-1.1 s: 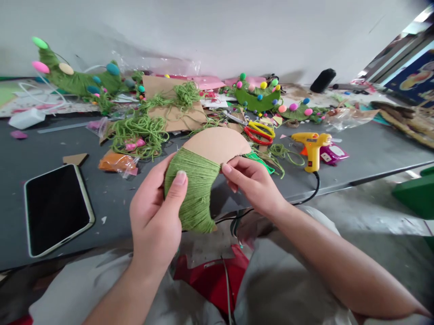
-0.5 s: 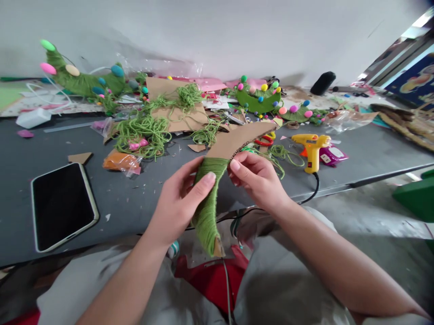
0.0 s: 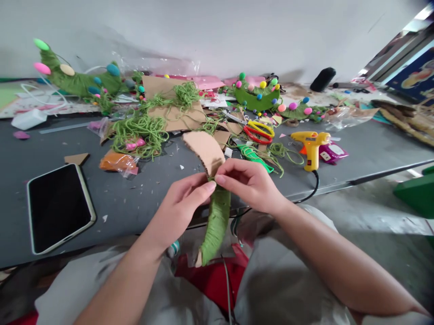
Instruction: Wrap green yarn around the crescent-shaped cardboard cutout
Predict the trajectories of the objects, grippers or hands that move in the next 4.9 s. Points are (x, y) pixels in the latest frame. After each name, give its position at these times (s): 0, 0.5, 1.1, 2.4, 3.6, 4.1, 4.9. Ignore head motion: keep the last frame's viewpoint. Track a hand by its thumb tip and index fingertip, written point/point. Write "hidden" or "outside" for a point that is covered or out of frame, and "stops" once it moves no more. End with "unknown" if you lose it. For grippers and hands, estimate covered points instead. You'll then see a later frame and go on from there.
cardboard crescent half wrapped in green yarn: (217, 180) (219, 179) (218, 177) (223, 168) (218, 165) stops
yellow hot glue gun: (311, 144) (311, 144) (311, 144) (314, 143) (277, 190) (273, 192) (271, 191)
left hand: (218, 186)/(223, 185) (220, 188)/(216, 191) (214, 185)/(211, 186) (213, 176)/(210, 184) (207, 184)/(210, 184) stops
right hand: (217, 180)/(219, 181) (216, 179)/(218, 180) (217, 180)/(217, 182) (305, 151)/(322, 162) (253, 200)/(255, 203) stops

